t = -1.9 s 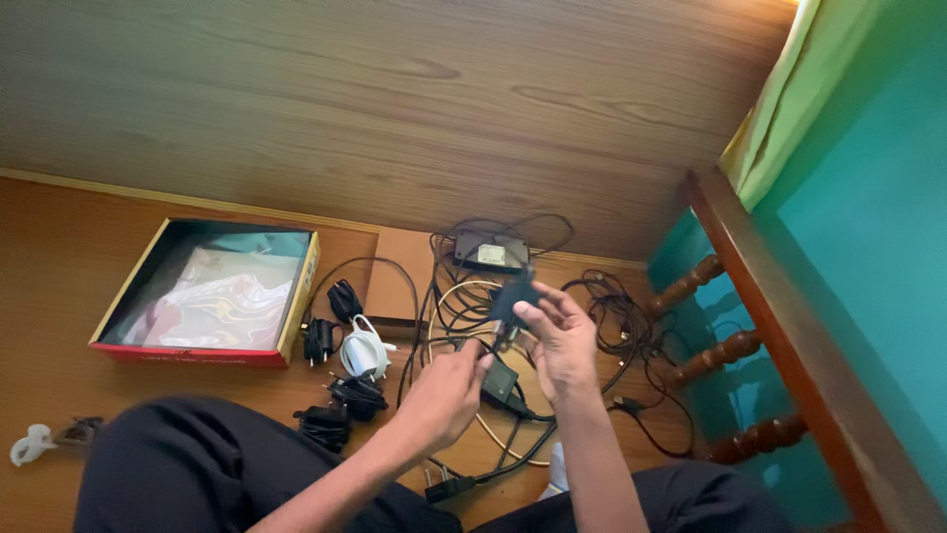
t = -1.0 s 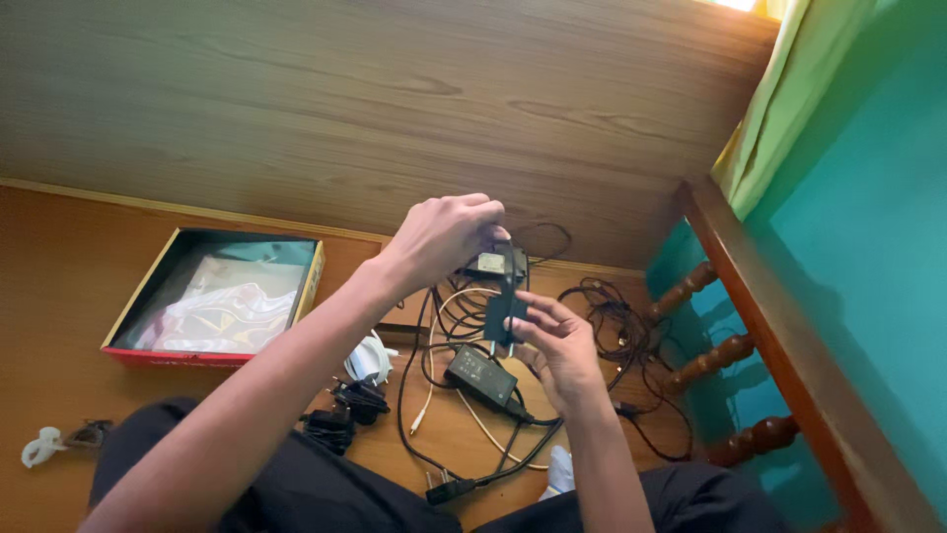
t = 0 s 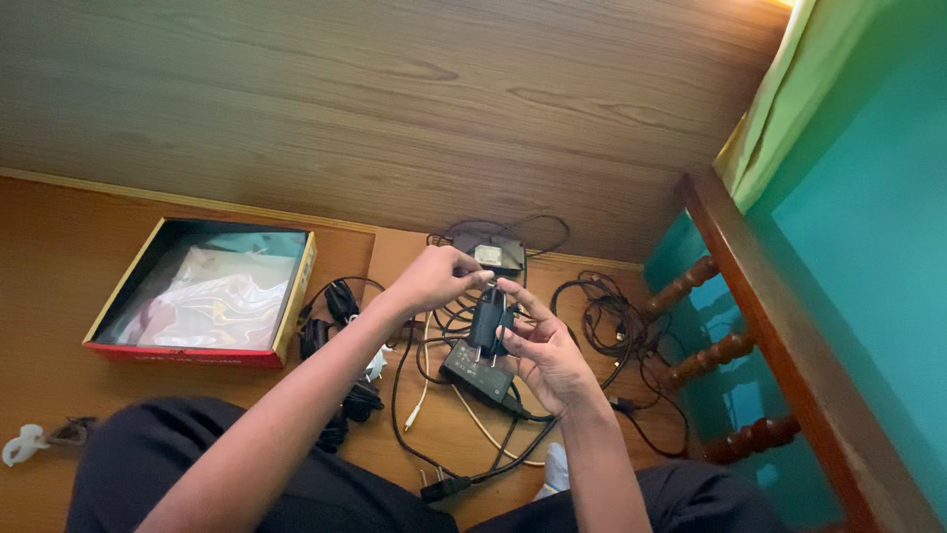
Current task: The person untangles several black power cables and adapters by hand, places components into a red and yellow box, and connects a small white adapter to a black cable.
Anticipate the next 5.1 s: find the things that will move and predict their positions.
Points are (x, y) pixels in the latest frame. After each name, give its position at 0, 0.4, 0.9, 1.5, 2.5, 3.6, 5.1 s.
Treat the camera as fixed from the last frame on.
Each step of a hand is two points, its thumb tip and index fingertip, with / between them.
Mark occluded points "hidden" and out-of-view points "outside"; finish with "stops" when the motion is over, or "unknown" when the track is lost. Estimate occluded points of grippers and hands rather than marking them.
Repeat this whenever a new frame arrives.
black plug charger with cable: (490, 320) (489, 315) (543, 296) (535, 303) (501, 324) (496, 340) (497, 319)
left hand: (488, 278)/(482, 276) (471, 269)/(474, 262) (481, 409)/(509, 358) (470, 416)/(488, 371) (507, 310)/(495, 295) (478, 257)/(464, 260) (500, 284)/(485, 281)
right hand: (501, 331)/(502, 283) (502, 326)/(504, 274) (551, 305)/(573, 261) (551, 313)/(561, 264) (511, 329)/(510, 278) (512, 352)/(501, 295) (507, 325)/(509, 277)

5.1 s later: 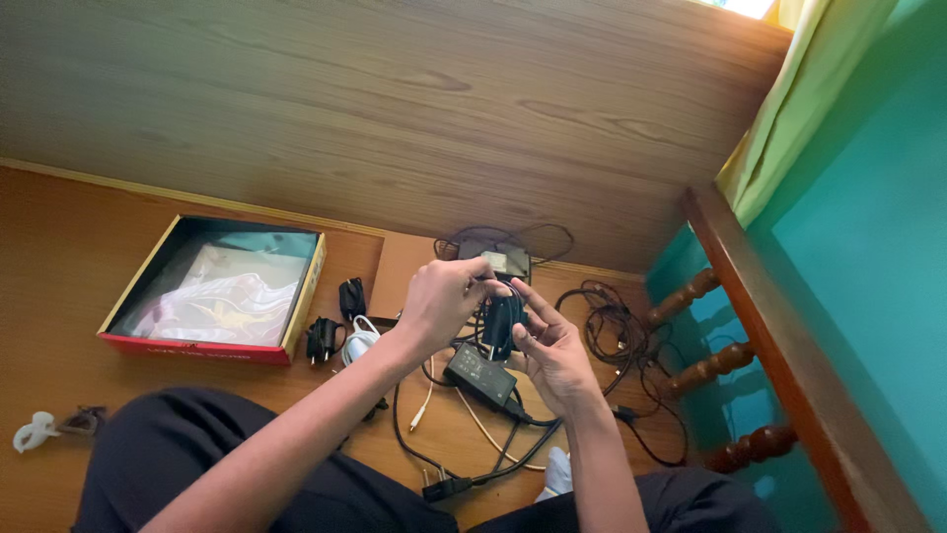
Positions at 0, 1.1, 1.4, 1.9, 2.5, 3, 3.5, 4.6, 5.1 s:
black plug charger with cable: (502, 320) (508, 322) (509, 320) (507, 326) (496, 331) (499, 327) (502, 326) (487, 323) (471, 330)
left hand: (506, 286)/(491, 284) (506, 273)/(504, 275) (488, 280)/(498, 287) (495, 313)/(496, 286) (482, 312)/(483, 284) (481, 307)/(472, 278) (473, 320)/(470, 289) (472, 328)/(469, 315) (456, 348)/(454, 329)
right hand: (511, 326)/(514, 280) (534, 321)/(516, 282) (534, 324)/(521, 283) (530, 330)/(516, 287) (512, 334)/(506, 292) (528, 324)/(513, 294) (531, 325)/(521, 300) (484, 347)/(493, 300) (474, 350)/(479, 305)

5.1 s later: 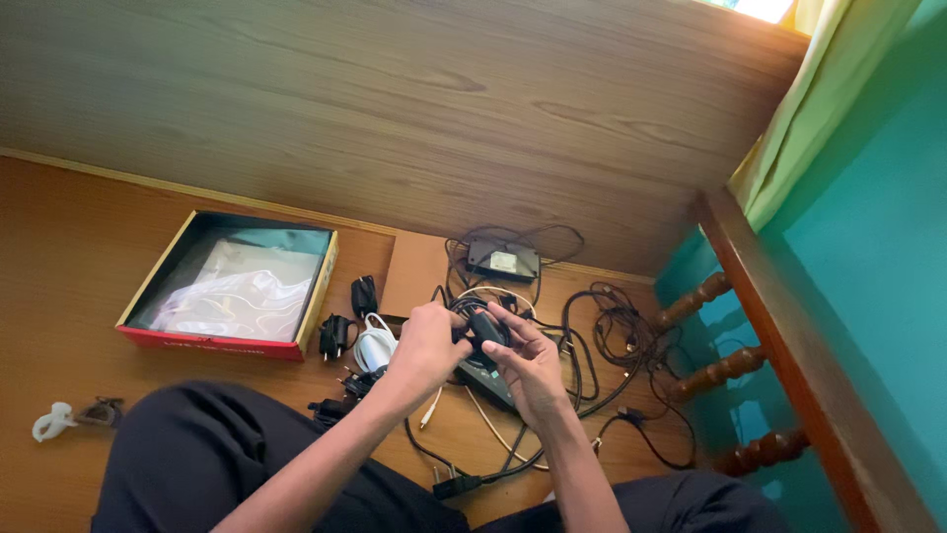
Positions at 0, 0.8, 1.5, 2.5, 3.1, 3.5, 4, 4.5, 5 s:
black plug charger with cable: (484, 329) (476, 329) (477, 332) (481, 326) (489, 315) (507, 310) (502, 308) stops
left hand: (469, 346)/(467, 327) (465, 333)/(459, 332) (463, 322)/(468, 329) (413, 289)/(422, 311) (468, 311)/(462, 320) (476, 327)/(473, 315) (492, 317)/(483, 318) (482, 313)/(476, 315) (477, 305)/(478, 314)
right hand: (487, 348)/(493, 305) (491, 338)/(481, 305) (483, 347)/(486, 313) (486, 341)/(492, 309) (477, 340)/(494, 302) (501, 326)/(518, 294) (495, 330)/(513, 296) stops

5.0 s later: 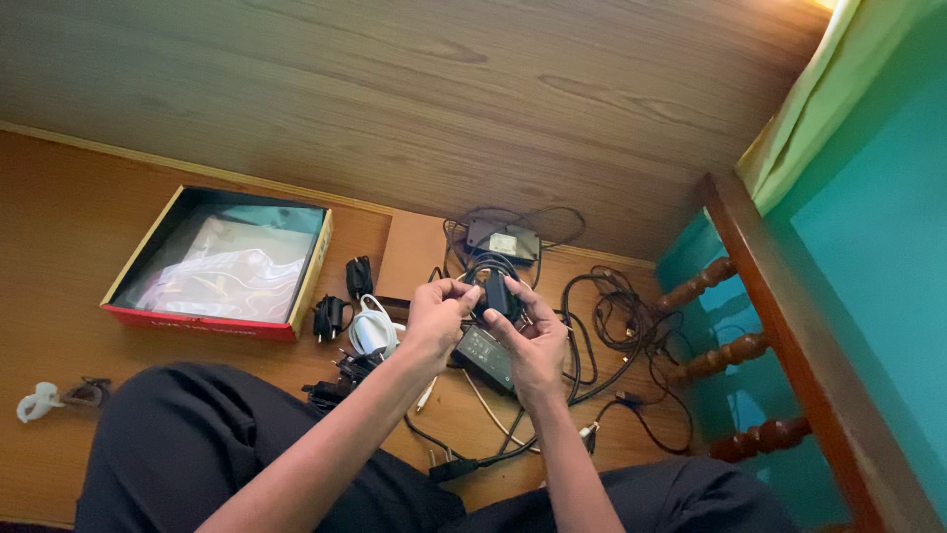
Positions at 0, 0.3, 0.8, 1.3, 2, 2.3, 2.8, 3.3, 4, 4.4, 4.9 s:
black plug charger with cable: (494, 292) (494, 293) (482, 294) (451, 305) (386, 285) (384, 288) (367, 280) (337, 267) (380, 249) (385, 244) (320, 273)
clear plastic packaging cover: (225, 271) (225, 271) (225, 271) (225, 271) (225, 271) (225, 271) (225, 271) (225, 271) (256, 279) (246, 189) (138, 214)
red and yellow box: (222, 262) (222, 262) (222, 262) (222, 262) (222, 262) (222, 262) (222, 262) (222, 262) (256, 280) (221, 273) (222, 270)
left hand: (475, 290)/(476, 299) (461, 283)/(473, 297) (462, 303)/(460, 309) (441, 299)/(439, 313) (371, 283)/(382, 286) (369, 289)/(381, 292) (351, 266)/(363, 289) (310, 281)/(266, 245) (349, 291)/(339, 260) (263, 218)/(263, 211) (65, 219)/(85, 196)
right hand: (489, 316)/(506, 281) (497, 311)/(507, 279) (473, 320)/(511, 269) (442, 332)/(461, 293) (397, 290)/(400, 279) (397, 292)/(400, 282) (376, 285)/(381, 282) (347, 261)/(341, 266) (392, 247)/(384, 251) (399, 242)/(389, 249) (326, 271)/(333, 278)

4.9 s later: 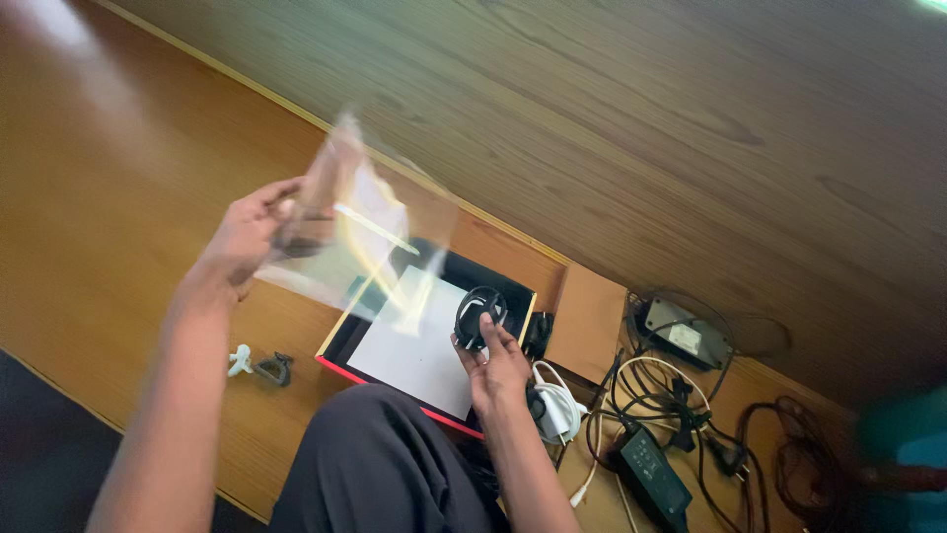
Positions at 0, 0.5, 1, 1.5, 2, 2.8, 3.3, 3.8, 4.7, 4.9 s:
black plug charger with cable: (478, 317) (482, 324) (449, 299) (433, 297) (424, 278) (412, 265) stops
clear plastic packaging cover: (363, 230) (292, 236) (281, 236) stops
red and yellow box: (426, 336) (426, 336) (426, 336) (426, 336) (426, 336) (426, 336) (440, 312) stops
left hand: (289, 205)/(309, 184) (225, 239)/(232, 238) (224, 204)/(213, 199) (438, 280)/(431, 260) (415, 279)/(427, 251) (380, 286)/(389, 232) (387, 280)/(382, 231) (387, 274)/(384, 234) (383, 271)/(386, 245) (381, 271)/(385, 242)
right hand: (487, 320)/(487, 325) (488, 325)/(494, 335) (455, 296)/(464, 310) (436, 287)/(459, 302) (423, 280)/(443, 293) (429, 281)/(442, 277) (420, 273)/(440, 269) (417, 269)/(437, 260) (527, 360)/(517, 352) (527, 394)/(524, 383)

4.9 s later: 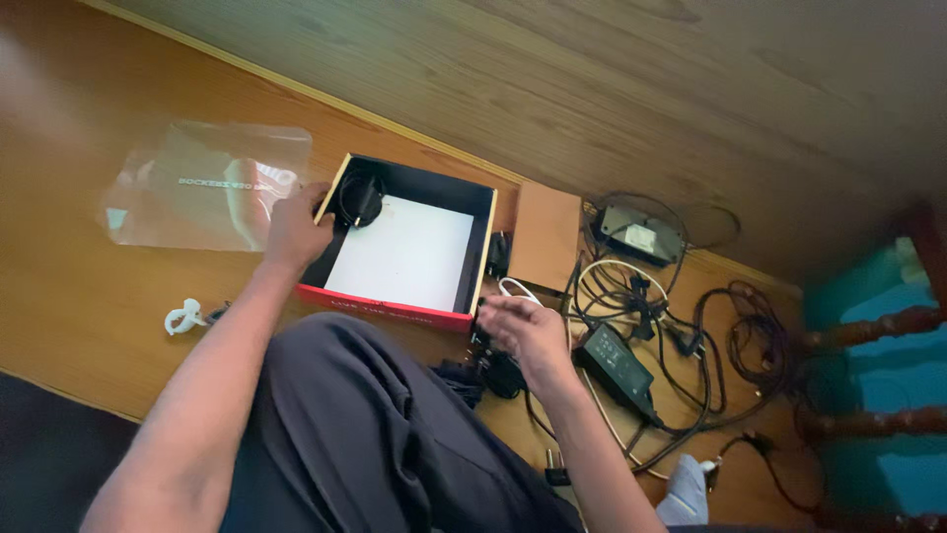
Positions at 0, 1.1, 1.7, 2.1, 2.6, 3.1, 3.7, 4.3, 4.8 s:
black adapter wrapped in cord: (459, 382) (453, 361) (414, 247) (386, 220) (399, 217) stops
right hand: (494, 311)/(490, 302) (449, 379)/(450, 339) (409, 233)/(428, 234) (383, 207)/(422, 216) (396, 202)/(421, 216) (398, 205)/(423, 217) (454, 241)/(465, 238) (471, 334)/(494, 299) (470, 354)/(489, 305)

